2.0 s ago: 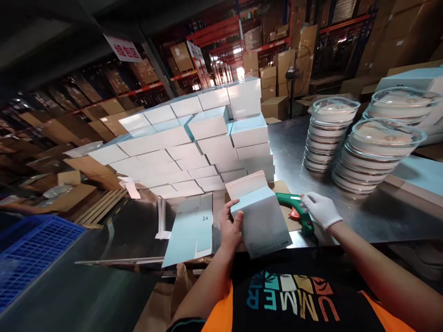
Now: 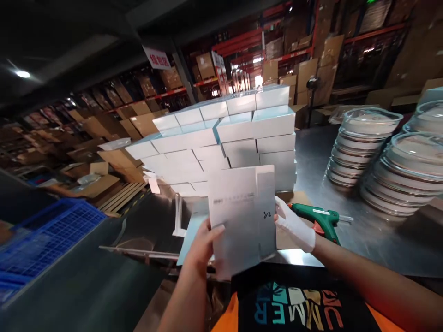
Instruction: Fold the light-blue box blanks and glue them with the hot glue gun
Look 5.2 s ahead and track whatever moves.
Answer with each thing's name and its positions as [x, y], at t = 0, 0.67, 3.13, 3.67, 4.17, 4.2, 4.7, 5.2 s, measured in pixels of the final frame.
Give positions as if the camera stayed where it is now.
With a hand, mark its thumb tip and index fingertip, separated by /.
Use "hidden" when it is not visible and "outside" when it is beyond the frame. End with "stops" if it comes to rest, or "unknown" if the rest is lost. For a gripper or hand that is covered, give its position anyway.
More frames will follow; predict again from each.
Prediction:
light-blue carton: [242, 219] [287, 218] [298, 243] [299, 244] [270, 207] [271, 208] [312, 239] [295, 236]
glass dish with lid: [417, 155] [417, 155] [417, 155] [417, 155] [442, 151] outside [335, 224] [294, 226]
left hand: [221, 226]/[224, 219] [282, 238]/[266, 211] [281, 226]/[266, 215] [290, 246]/[295, 217] [257, 228]/[240, 203] [258, 229]/[243, 204] [290, 257]/[274, 226] [285, 246]/[279, 230]
right hand: [275, 214]/[262, 194] [307, 208]/[294, 195] [310, 231]/[300, 205] [309, 239]/[304, 195] outside outside [344, 208]/[344, 206] [314, 237]/[302, 220]

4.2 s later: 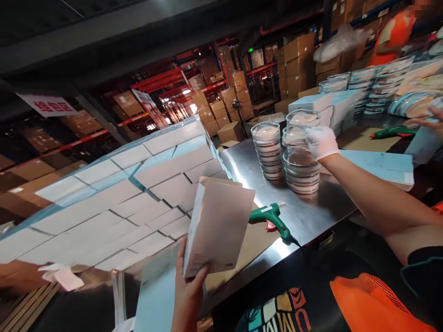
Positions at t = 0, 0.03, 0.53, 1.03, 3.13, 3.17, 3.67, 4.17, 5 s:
light-blue carton: [218, 226] [220, 227] [260, 236] [241, 244] [229, 244] [229, 244] [229, 247] [234, 250] outside
green hot glue gun: [271, 217] [271, 217] [271, 217] [271, 217] [265, 215] [264, 210] stops
glass dish with lid: [300, 138] [299, 135] [251, 221] [234, 236] hidden hidden hidden hidden hidden
left hand: [204, 258]/[185, 239] [207, 258]/[188, 239] [248, 264]/[229, 241] [232, 261]/[229, 245] [210, 246]/[206, 236] [210, 247]/[207, 236] [210, 256]/[199, 246] [221, 264]/[215, 244] outside
right hand: [305, 140]/[303, 143] [305, 138]/[301, 141] [251, 206]/[253, 203] [248, 238]/[241, 226] [256, 207]/[257, 207] [253, 206]/[253, 205] [236, 242]/[235, 222] [240, 243]/[231, 233] [239, 254]/[230, 250]

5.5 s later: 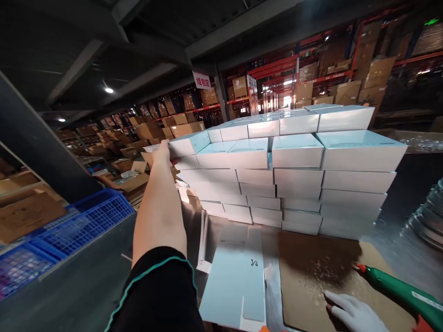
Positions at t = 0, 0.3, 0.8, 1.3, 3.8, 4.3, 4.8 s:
light-blue carton: [188, 145] [190, 145] [201, 150] stops
light-blue carton: [235, 275] [235, 275] [236, 271] [233, 270] hidden outside outside
left hand: [167, 139]/[167, 149] [163, 139]/[169, 151] [229, 272]/[214, 258] [211, 251]/[209, 249] outside outside outside/[308, 255]

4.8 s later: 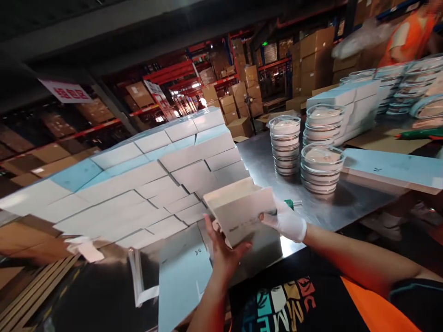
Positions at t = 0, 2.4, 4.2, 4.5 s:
light-blue carton: [246, 226] [246, 235] [248, 203] [269, 229]
green hot glue gun: [289, 205] [279, 208] stops
glass dish with lid: [323, 158] [323, 158] [298, 161] [275, 205]
left hand: [245, 237]/[210, 215] [226, 224]/[221, 215] [237, 234]/[222, 216] [256, 246]/[241, 227]
right hand: [259, 214]/[250, 188] [271, 196]/[280, 203] [310, 145]/[312, 154] [273, 188]/[272, 189]

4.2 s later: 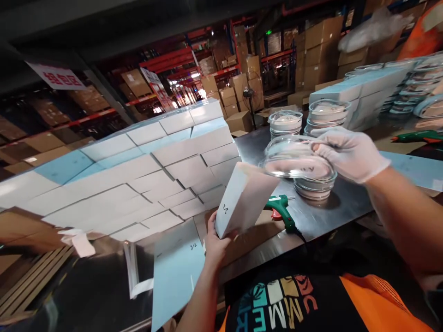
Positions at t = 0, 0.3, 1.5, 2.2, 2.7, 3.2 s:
light-blue carton: [244, 200] [265, 226] [235, 231] [246, 227] [240, 231] [240, 229]
green hot glue gun: [280, 207] [278, 206] [272, 204] [258, 223] [272, 200] [275, 201]
glass dish with lid: [298, 160] [272, 205] hidden hidden hidden hidden
left hand: [232, 231]/[218, 213] [251, 244]/[237, 224] [221, 228]/[214, 221] [242, 227]/[230, 219] [227, 228]/[218, 221] [221, 228]/[219, 220]
right hand: [312, 143]/[312, 152] [270, 187]/[269, 188] [277, 214]/[278, 200] [260, 226]/[262, 232] [269, 200]/[269, 209] [246, 206]/[239, 200]

